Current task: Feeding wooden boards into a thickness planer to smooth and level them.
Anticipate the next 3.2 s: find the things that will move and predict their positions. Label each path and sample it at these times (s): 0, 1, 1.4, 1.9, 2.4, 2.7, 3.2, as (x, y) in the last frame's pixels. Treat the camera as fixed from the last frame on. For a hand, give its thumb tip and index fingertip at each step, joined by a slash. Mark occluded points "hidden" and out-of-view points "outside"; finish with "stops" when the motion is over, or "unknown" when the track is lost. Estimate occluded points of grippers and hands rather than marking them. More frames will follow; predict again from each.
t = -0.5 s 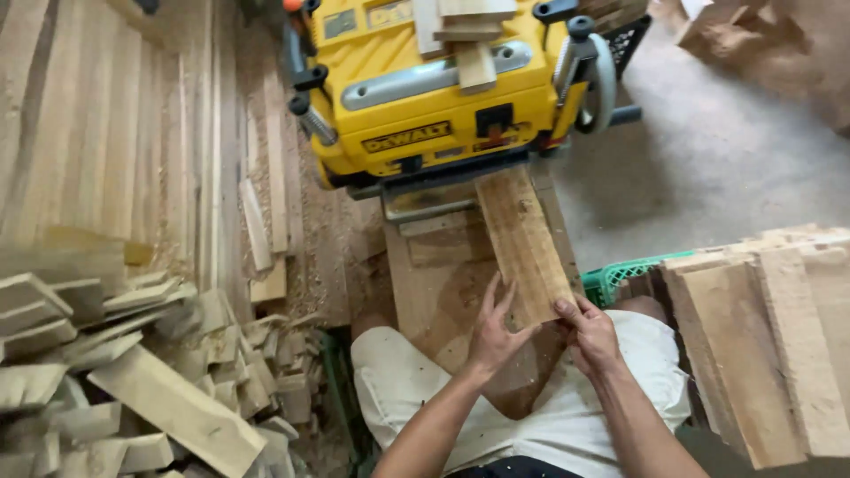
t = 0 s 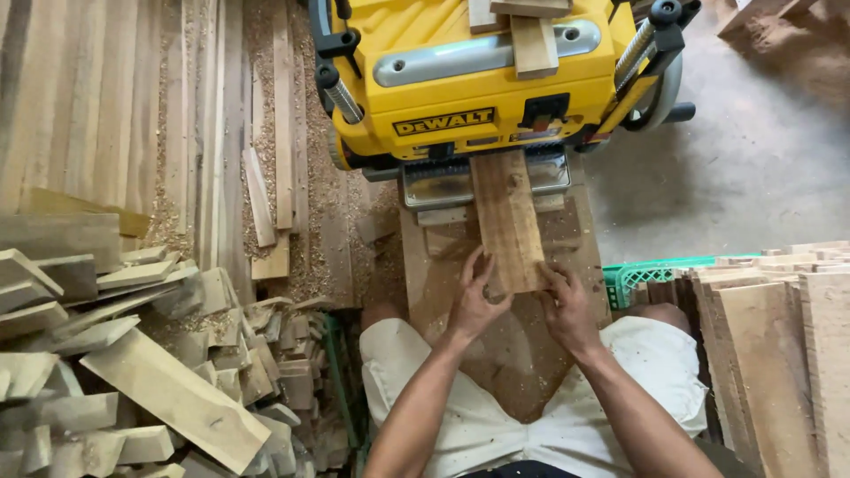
wide brown wooden board: (506, 216) (497, 173) (498, 165) hidden hidden hidden hidden
left hand: (512, 296)/(495, 251) (488, 190)/(475, 176) (490, 176)/(473, 170) (488, 158)/(450, 162) (491, 180)/(476, 175) (626, 276)/(617, 255) (835, 356)/(833, 304)
right hand: (539, 289)/(542, 262) (523, 189)/(523, 179) (518, 171)/(520, 164) (517, 153)/(532, 165) (560, 201)/(560, 189) (734, 304)/(736, 296) (848, 455)/outside

